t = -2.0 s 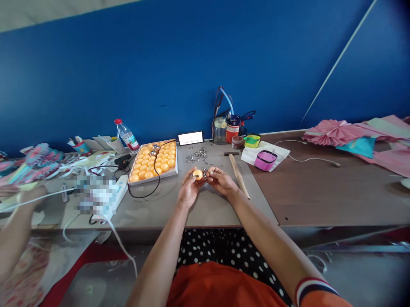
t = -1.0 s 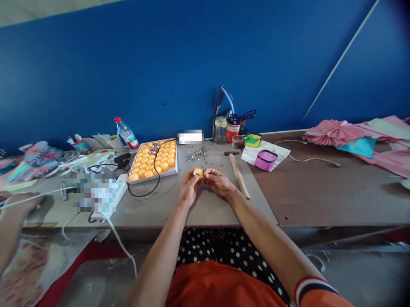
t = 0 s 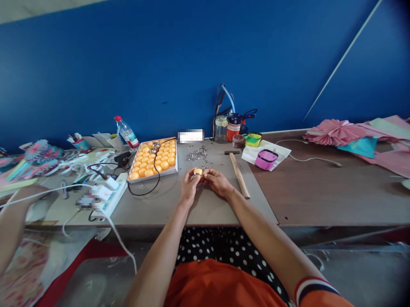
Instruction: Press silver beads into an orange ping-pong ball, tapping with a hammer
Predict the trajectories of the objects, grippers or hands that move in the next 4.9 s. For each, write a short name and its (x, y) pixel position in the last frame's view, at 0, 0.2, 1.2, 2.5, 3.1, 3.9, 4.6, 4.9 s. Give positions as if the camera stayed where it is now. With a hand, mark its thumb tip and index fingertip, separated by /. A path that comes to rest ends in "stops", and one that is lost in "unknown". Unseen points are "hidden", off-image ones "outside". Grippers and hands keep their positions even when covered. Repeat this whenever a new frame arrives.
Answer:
left hand: (200, 175)/(196, 170) (200, 175)/(196, 170) (203, 176)/(198, 171) (194, 172)/(190, 168) (187, 171)/(189, 166) (193, 173)/(190, 167) stops
right hand: (204, 175)/(205, 175) (203, 175)/(204, 175) (202, 176)/(205, 175) (222, 171)/(221, 169) (220, 176)/(219, 173) (223, 174)/(220, 174) (223, 174)/(220, 173) (206, 169)/(207, 170)

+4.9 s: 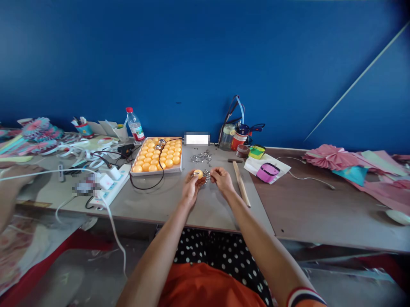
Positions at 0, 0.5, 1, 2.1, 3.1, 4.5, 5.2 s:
right hand: (212, 172)/(212, 174) (212, 177)/(213, 176) (210, 179)/(211, 179) (212, 179)/(212, 179) (209, 179)/(210, 179) (215, 174)/(215, 175) (213, 183)/(209, 180)

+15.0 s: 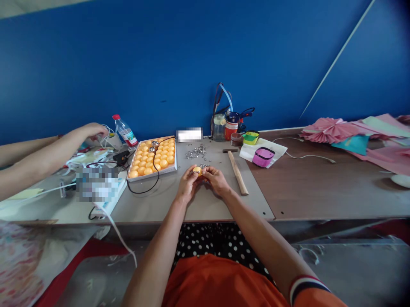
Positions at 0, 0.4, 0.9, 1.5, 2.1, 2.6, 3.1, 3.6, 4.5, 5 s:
right hand: (203, 172)/(203, 173) (202, 172)/(203, 174) (201, 173)/(203, 174) (210, 169)/(209, 170) (213, 176)/(210, 175) (212, 176)/(209, 174) (213, 174)/(210, 174) (205, 170)/(205, 169) (203, 173)/(204, 173) (203, 173)/(204, 174)

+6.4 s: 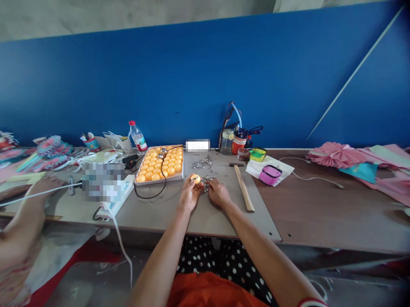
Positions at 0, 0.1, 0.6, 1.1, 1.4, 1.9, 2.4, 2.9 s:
right hand: (210, 187)/(205, 184) (208, 188)/(204, 185) (209, 185)/(206, 186) (200, 190)/(206, 175) (200, 183)/(209, 169) (214, 180)/(214, 176) (210, 183)/(208, 184) (215, 180)/(212, 181)

